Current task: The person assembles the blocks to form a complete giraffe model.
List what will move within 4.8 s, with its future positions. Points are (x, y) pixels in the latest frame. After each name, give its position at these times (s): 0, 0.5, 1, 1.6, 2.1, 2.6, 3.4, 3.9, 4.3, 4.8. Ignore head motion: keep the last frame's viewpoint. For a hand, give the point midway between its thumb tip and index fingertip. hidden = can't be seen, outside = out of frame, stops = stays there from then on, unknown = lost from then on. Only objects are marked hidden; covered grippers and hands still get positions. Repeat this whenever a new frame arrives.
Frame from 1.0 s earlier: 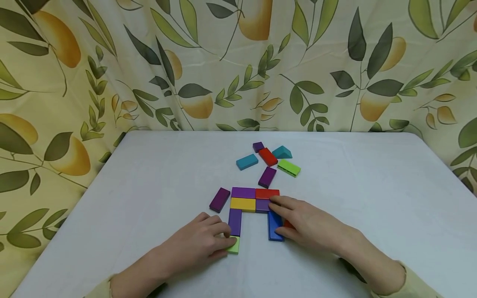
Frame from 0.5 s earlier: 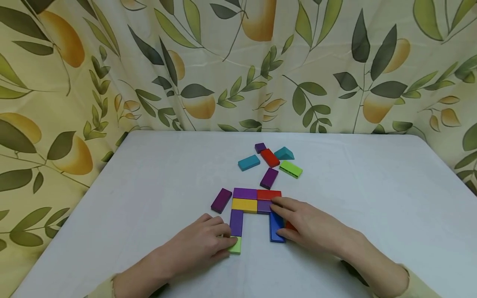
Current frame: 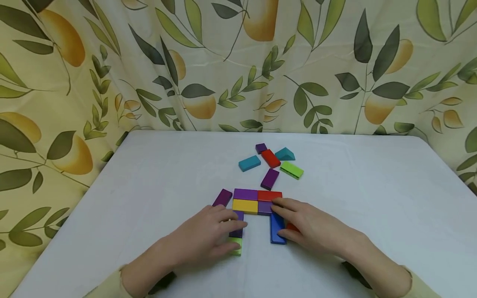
small red square block: (290, 227) (290, 227) (291, 231) (293, 227) (278, 249) stops
left hand: (253, 238) (261, 207) (257, 210) (254, 216) unknown
right hand: (282, 222) (286, 217) (297, 231) (299, 231) (286, 254) (286, 259) (289, 258) stops

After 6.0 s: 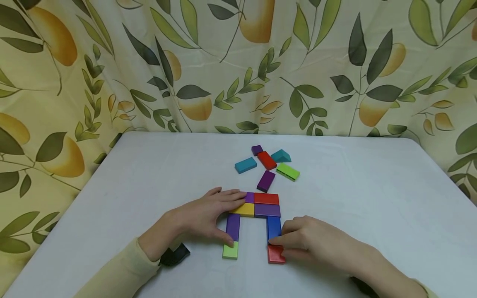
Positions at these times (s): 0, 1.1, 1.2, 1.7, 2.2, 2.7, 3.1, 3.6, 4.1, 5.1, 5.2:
dark purple rectangular block: (266, 181) (266, 181) (266, 181) (266, 181) (266, 181) (265, 183) (265, 182) (263, 184) (263, 183) (291, 196) (291, 197)
right hand: (284, 252) (282, 240) (282, 233) (281, 199) (269, 191) (274, 184) (269, 184) (272, 180) (267, 186) (293, 197) (292, 199)

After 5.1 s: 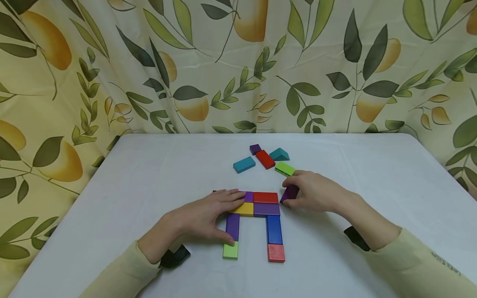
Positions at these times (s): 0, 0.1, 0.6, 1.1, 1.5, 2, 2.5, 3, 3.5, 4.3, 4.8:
lime green rectangular block: (285, 169) (285, 169) (285, 169) (285, 169) (285, 169) (285, 169) (285, 169) (287, 169) (291, 173) (290, 178) (291, 179)
right hand: (291, 196) (291, 198) (292, 199) (290, 199) (290, 200) (291, 197) (293, 175) (289, 171) (299, 172) (297, 177) (296, 178)

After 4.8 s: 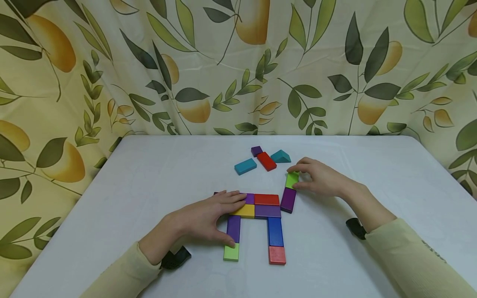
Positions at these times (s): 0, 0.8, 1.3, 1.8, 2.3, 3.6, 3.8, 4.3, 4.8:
red rectangular block: (266, 161) (266, 161) (266, 161) (265, 162) (262, 165) (298, 161) stops
right hand: (298, 180) (296, 174) (284, 166) (275, 162) (274, 166) (305, 160) (305, 160) (301, 161) unknown

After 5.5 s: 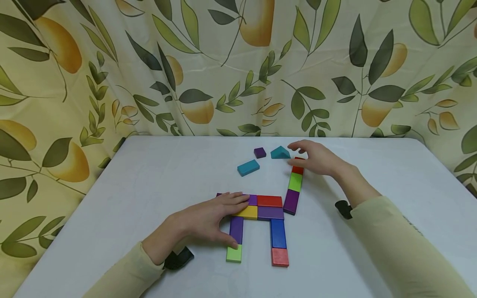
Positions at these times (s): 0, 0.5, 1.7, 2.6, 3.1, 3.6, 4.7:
right hand: (296, 156) (271, 156) (261, 164) (292, 197) (297, 207) (300, 215) (299, 214)

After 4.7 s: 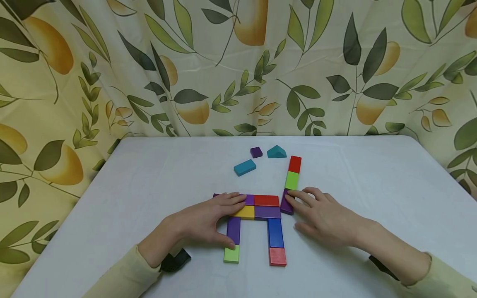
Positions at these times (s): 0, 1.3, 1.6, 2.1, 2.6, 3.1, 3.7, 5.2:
teal rectangular block: (244, 167) (244, 167) (244, 167) (244, 167) (241, 167) (241, 167) (246, 160) (300, 146)
right hand: (296, 213) (281, 167) (265, 154) (253, 162) (249, 167) (248, 168) (253, 161) (306, 145)

